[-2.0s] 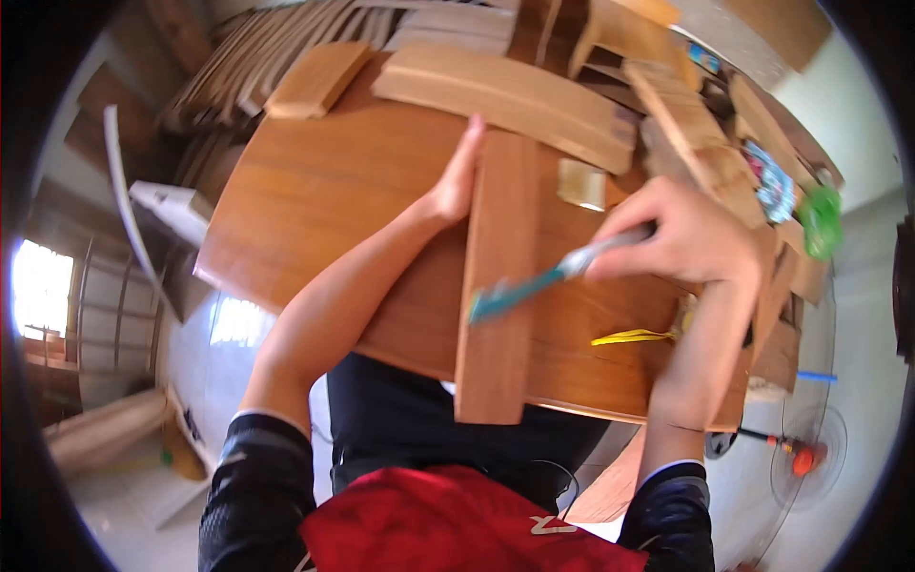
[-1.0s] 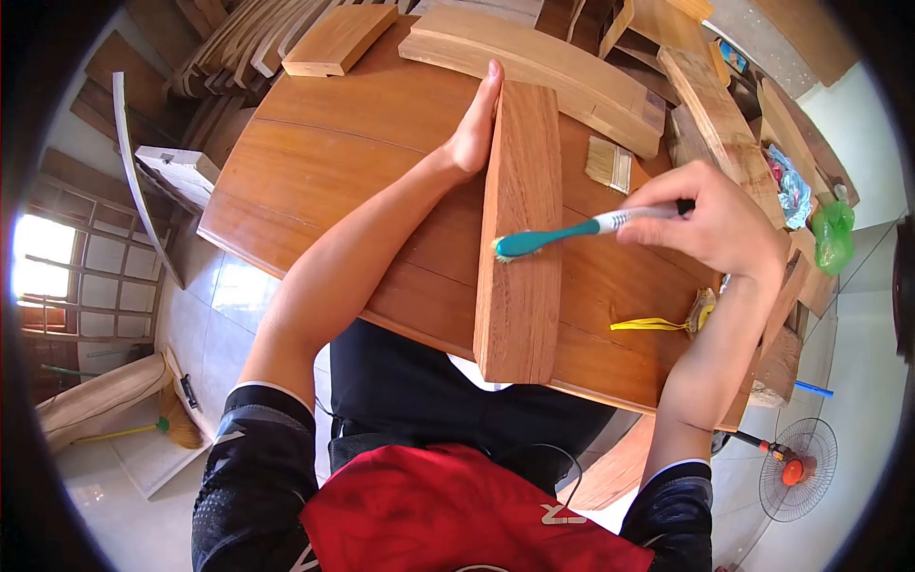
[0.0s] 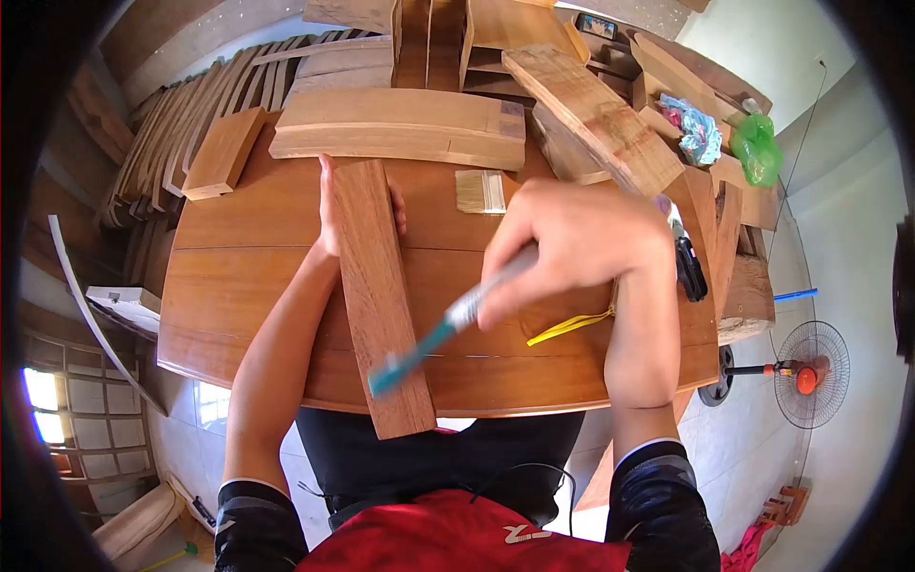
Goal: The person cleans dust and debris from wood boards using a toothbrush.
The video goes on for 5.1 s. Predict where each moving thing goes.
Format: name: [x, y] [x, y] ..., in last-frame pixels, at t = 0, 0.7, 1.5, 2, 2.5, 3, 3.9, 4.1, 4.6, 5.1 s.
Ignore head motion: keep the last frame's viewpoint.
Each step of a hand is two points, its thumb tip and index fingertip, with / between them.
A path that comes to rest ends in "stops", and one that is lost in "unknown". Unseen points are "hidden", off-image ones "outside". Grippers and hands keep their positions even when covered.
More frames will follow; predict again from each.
teal and white toothbrush: [453, 322] [459, 354] [439, 289] [447, 195] [418, 234] [424, 259] [439, 264] [423, 319] [432, 291] [411, 326]
thick reddish wood board: [379, 296] [378, 295] [380, 294] [385, 296] [404, 293] [391, 297] [387, 297] [402, 293] [401, 295] [381, 301]
left hand: [301, 156]/[388, 196] [307, 155]/[391, 202] [309, 154]/[394, 198] [310, 155]/[395, 194] [320, 156]/[394, 163] [311, 155]/[397, 192] [318, 153]/[400, 197] [324, 155]/[393, 156] [328, 157]/[395, 150] [313, 162]/[379, 154]
right hand: [495, 324]/[502, 297] [490, 344]/[492, 317] [469, 292]/[481, 278] [463, 208]/[479, 219] [415, 176]/[451, 195] [417, 215]/[441, 218] [436, 219]/[466, 208] [414, 259]/[443, 244] [424, 247]/[450, 231] [403, 273]/[433, 256]

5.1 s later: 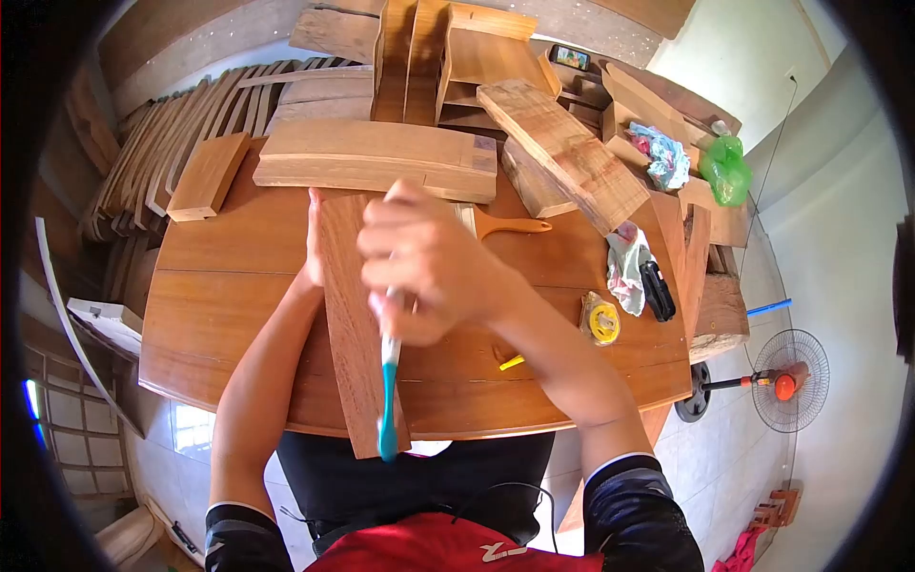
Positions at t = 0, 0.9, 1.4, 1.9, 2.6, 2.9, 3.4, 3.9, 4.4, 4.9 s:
teal and white toothbrush: [390, 350] [363, 355] [378, 285] [380, 324] [383, 342] [396, 315] [406, 240] [403, 238] [405, 291] [392, 240]
thick reddish wood board: [359, 329] [357, 331] [376, 326] [387, 334] [367, 330] [384, 317] [396, 307] [395, 310] [394, 311] [370, 326]
left hand: [296, 192]/[359, 187] [295, 202]/[364, 174] [309, 189]/[375, 174] [316, 200]/[367, 184] [294, 202]/[364, 194] [313, 192]/[377, 192] [327, 182]/[386, 182] [321, 184]/[381, 181] [322, 184]/[377, 180] [300, 189]/[380, 232]
right hand: [382, 301]/[410, 286] [352, 299]/[393, 295] [378, 242]/[426, 248] [372, 277]/[410, 272] [374, 291]/[410, 285] [376, 272]/[417, 270] [402, 200]/[434, 212] [398, 197]/[449, 213] [388, 267]/[454, 235] [391, 235]/[480, 234]

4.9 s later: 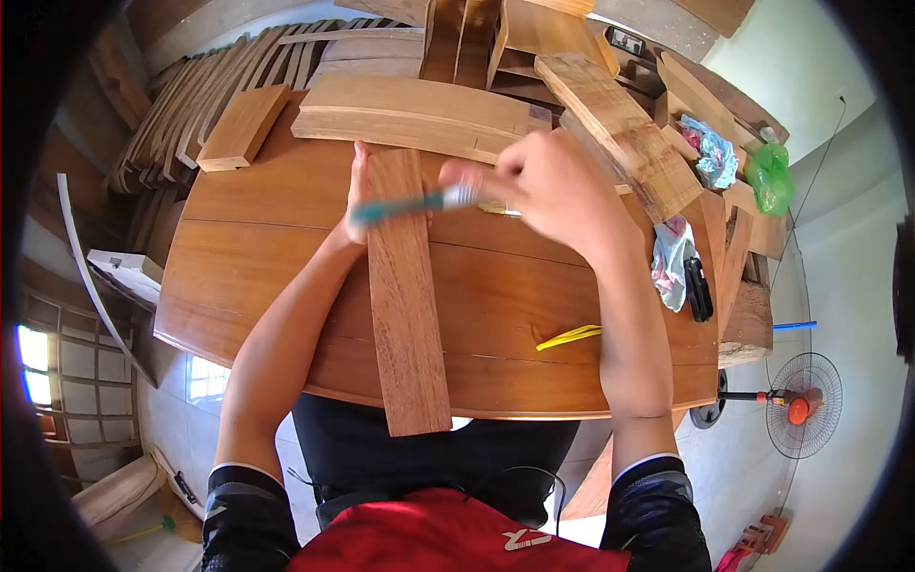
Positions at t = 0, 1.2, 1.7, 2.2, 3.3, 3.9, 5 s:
teal and white toothbrush: [440, 200] [455, 202] [449, 153] [464, 169] [431, 204] [443, 303] [463, 201]
thick reddish wood board: [405, 290] [409, 289] [421, 283] [416, 286] [400, 308] [401, 314] [395, 315]
left hand: [341, 140]/[424, 192] [339, 139]/[422, 172] [340, 140]/[422, 173] [341, 126]/[423, 174] [411, 182]/[398, 195] [403, 197]/[399, 200] [396, 195]/[402, 207]
right hand: [441, 195]/[534, 205] [470, 221]/[572, 242] [453, 170]/[547, 205] [473, 209]/[569, 228] [462, 209]/[470, 205] [471, 282]/[455, 278] [493, 200]/[484, 193]

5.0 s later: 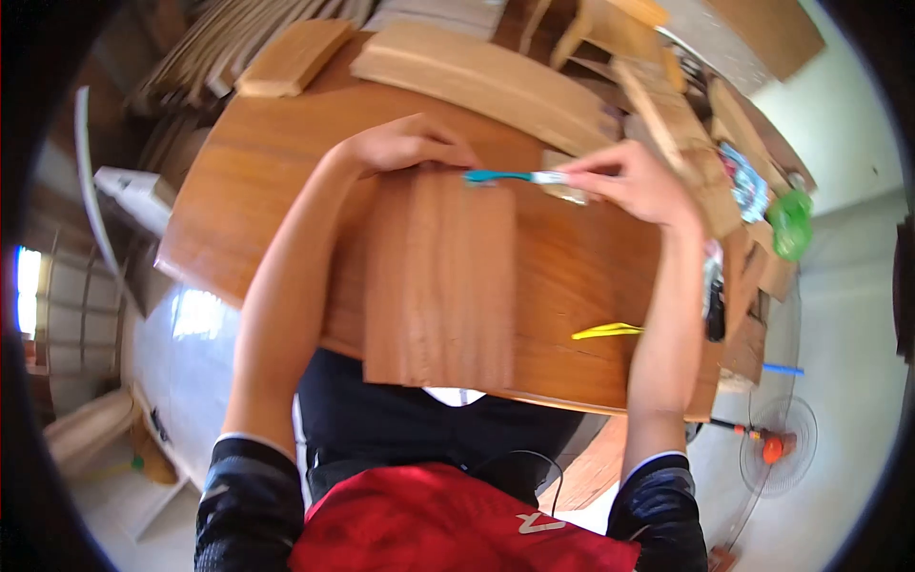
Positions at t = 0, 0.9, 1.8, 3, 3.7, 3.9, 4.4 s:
teal and white toothbrush: [536, 177] [493, 189] [497, 222] [459, 291] [494, 337] [492, 283] [538, 280]
left hand: [469, 156]/[467, 170] [475, 110]/[483, 159] [474, 121]/[480, 155] [494, 156]/[473, 147] [490, 146]/[451, 153] stops
right hand: [569, 184]/[558, 175] [523, 191]/[513, 178] [530, 219]/[515, 210] [489, 272]/[484, 262] [518, 303]/[513, 292] [529, 268]/[513, 255] [565, 267]/[563, 256]

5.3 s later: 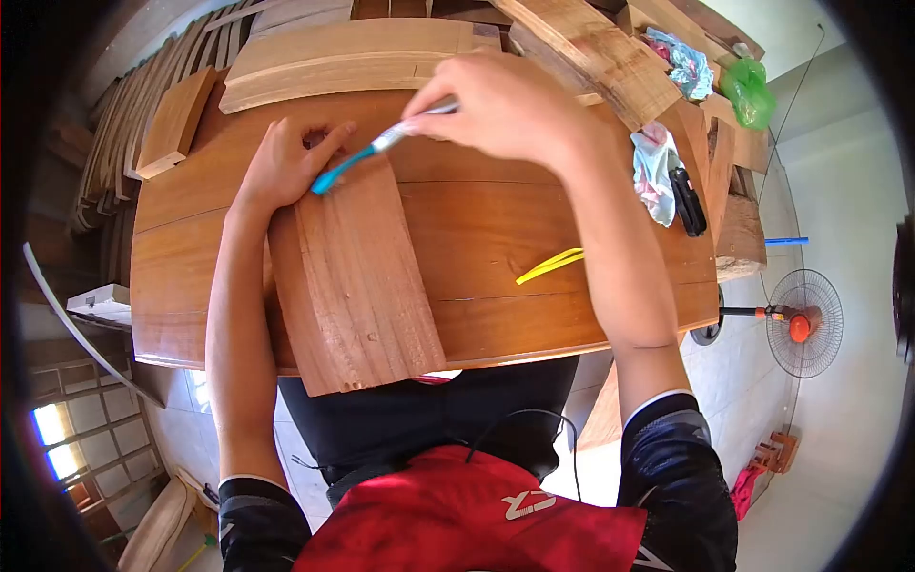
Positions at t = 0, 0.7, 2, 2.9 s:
teal and white toothbrush: [382, 143] [372, 202] [409, 160] [415, 177]
thick reddish wood board: [352, 276] [360, 268] [384, 260] [382, 259]
left hand: [349, 127]/[331, 147] [277, 198]/[285, 178] [334, 167]/[339, 159] [333, 164]/[331, 159]
right hand: [419, 142]/[423, 134] [410, 190]/[392, 172] [439, 166]/[422, 148] [454, 184]/[442, 169]

